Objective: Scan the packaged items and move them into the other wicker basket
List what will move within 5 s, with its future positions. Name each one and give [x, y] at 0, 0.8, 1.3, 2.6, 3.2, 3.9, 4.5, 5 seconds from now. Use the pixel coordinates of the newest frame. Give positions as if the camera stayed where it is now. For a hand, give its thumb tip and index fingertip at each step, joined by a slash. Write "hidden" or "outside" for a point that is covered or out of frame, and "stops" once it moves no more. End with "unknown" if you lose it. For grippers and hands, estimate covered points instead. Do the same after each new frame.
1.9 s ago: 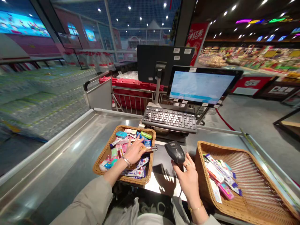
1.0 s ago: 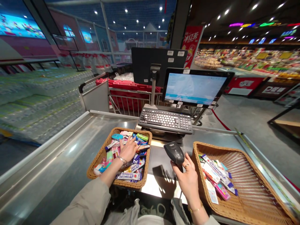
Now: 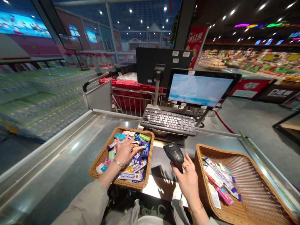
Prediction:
black handheld barcode scanner: [174, 154] [175, 156] [178, 158] [178, 159] [187, 161] [213, 169] [251, 186] [263, 194]
slim tan and black packet: [140, 148] [156, 142] [161, 143] [162, 142] [169, 142] [190, 147] [206, 158] [214, 194]
left hand: [137, 149]/[137, 149] [152, 145]/[152, 143] [157, 145]/[157, 142] [158, 144]/[158, 142] [166, 144]/[167, 142] [189, 149]/[190, 146] [206, 157]/[208, 154] [226, 175]/[232, 159]
right hand: [173, 166]/[174, 160] [176, 169]/[175, 160] [179, 172]/[179, 164] [180, 172]/[179, 163] [187, 175]/[187, 165] [212, 183]/[214, 174] [244, 194]/[248, 191] [255, 200]/[259, 197]

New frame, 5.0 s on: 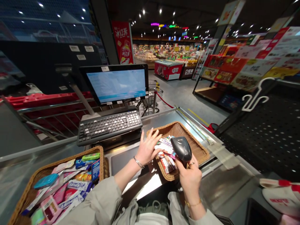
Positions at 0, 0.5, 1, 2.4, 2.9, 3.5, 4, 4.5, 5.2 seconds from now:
black handheld barcode scanner: [181, 149] [151, 150] [120, 164] [111, 171] [112, 170] [112, 169] [113, 169] [112, 170] [118, 164]
long white and purple packet: hidden hidden hidden [75, 187] [69, 182] [74, 187] [79, 193] [79, 195] [95, 171]
left hand: [162, 150]/[162, 136] [137, 162]/[132, 144] [91, 187]/[83, 170] [75, 193]/[85, 181] [61, 181]/[63, 184] [65, 191]/[61, 184] [67, 209]/[69, 195] [62, 206]/[65, 207] [79, 178]/[85, 175]
right hand: [178, 158]/[182, 152] [150, 160]/[151, 152] [123, 174]/[122, 167] [113, 183]/[114, 176] [115, 182]/[115, 175] [115, 181]/[115, 172] [115, 180]/[116, 172] [115, 181]/[115, 173] [122, 177]/[121, 169]

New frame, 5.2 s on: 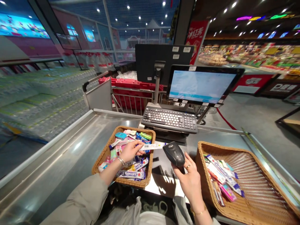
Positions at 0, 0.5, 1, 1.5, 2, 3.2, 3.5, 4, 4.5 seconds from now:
black handheld barcode scanner: [174, 154] [176, 154] [176, 152] [176, 152] [175, 153] [174, 158] [174, 158] [175, 158] [186, 160]
long white and purple packet: [153, 146] [153, 151] [153, 148] [154, 147] [156, 145] [168, 141] [168, 141] [169, 141] [176, 141]
left hand: [144, 144]/[145, 145] [144, 153]/[146, 147] [143, 151]/[144, 147] [145, 146]/[147, 144] [146, 144]/[146, 143] [159, 141]/[158, 139] [159, 141]/[159, 139] [160, 141]/[159, 139] [167, 141]/[167, 139]
right hand: [175, 166]/[175, 159] [178, 166]/[178, 160] [178, 164]/[178, 157] [179, 164]/[178, 157] [178, 165]/[177, 157] [177, 170]/[177, 160] [177, 170]/[177, 161] [179, 170]/[178, 160] [190, 173]/[190, 162]

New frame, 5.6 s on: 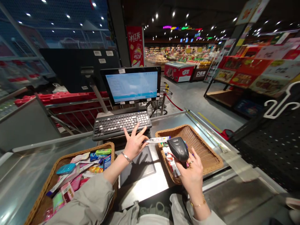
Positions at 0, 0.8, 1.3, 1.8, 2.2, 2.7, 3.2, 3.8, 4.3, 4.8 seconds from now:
black handheld barcode scanner: [178, 149] [197, 143] [156, 142] [135, 147] [129, 150] [130, 151] [129, 151] [129, 152] [131, 152] [129, 153]
long white and purple packet: [158, 140] [178, 153] stops
red and blue candy pack: hidden hidden hidden hidden hidden [103, 166] [94, 171] [96, 173] [97, 171] [109, 154]
left hand: [148, 142]/[147, 141] [165, 144]/[164, 134] [127, 153]/[126, 143] [99, 168]/[98, 158] [104, 175]/[102, 164] [108, 173]/[110, 164] [92, 177]/[94, 170] [88, 183]/[89, 180] [89, 178]/[91, 175] [100, 160]/[103, 155]
right hand: [177, 159]/[178, 153] [193, 151]/[196, 149] [155, 151]/[157, 146] [135, 157]/[137, 154] [129, 160]/[132, 156] [130, 161]/[132, 156] [129, 161]/[131, 156] [129, 162]/[132, 157] [132, 161]/[133, 157] [132, 163]/[130, 156]

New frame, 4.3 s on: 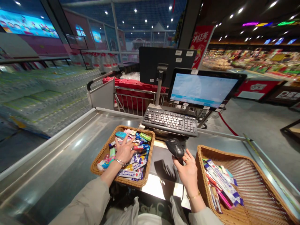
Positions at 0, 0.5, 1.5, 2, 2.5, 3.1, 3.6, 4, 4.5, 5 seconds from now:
black handheld barcode scanner: [175, 149] [175, 149] [184, 153] [184, 153] [183, 154] [183, 155] [184, 156] [190, 156] [207, 162] [237, 173]
red and blue candy pack: [141, 148] [155, 139] [169, 138] [169, 138] [169, 138] [168, 138] [169, 139] [172, 139] [182, 142] [197, 147]
left hand: [134, 149]/[136, 148] [148, 141]/[151, 139] [165, 139]/[167, 137] [164, 139]/[167, 137] [164, 139]/[167, 137] [164, 140]/[166, 137] [163, 140]/[167, 138] [168, 140]/[171, 137] [180, 143]/[183, 140] [196, 147]/[201, 145]
right hand: [174, 158]/[175, 155] [176, 160]/[176, 153] [188, 166]/[186, 155] [188, 167]/[185, 156] [188, 168]/[185, 157] [187, 169]/[184, 157] [187, 169]/[185, 158] [193, 170]/[191, 159] [207, 175]/[206, 167] [233, 185]/[234, 175]

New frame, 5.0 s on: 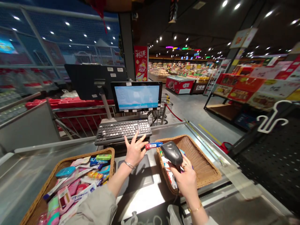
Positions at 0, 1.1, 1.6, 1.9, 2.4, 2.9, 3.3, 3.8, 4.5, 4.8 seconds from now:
black handheld barcode scanner: [172, 153] [205, 156] [187, 151] [169, 150] [139, 153] [124, 160] [120, 162] [121, 163] stops
red and blue candy pack: [154, 145] [175, 149] [172, 165] stops
small white wrapped packet: hidden hidden hidden hidden hidden hidden hidden [82, 186] [75, 168] [66, 166]
left hand: [147, 147]/[149, 144] [168, 147]/[171, 142] [156, 147]/[155, 137] [139, 151]/[137, 141] [105, 164]/[104, 154] [86, 178]/[86, 166] [86, 189]/[87, 176] [92, 194]/[94, 189] [88, 173]/[86, 176] [74, 166]/[75, 167]
right hand: [171, 164]/[171, 156] [200, 163]/[202, 162] [184, 159]/[187, 158] [165, 158]/[168, 156] [137, 162]/[140, 162] [123, 170]/[126, 166] [120, 173]/[123, 168] [121, 173]/[124, 169] stops

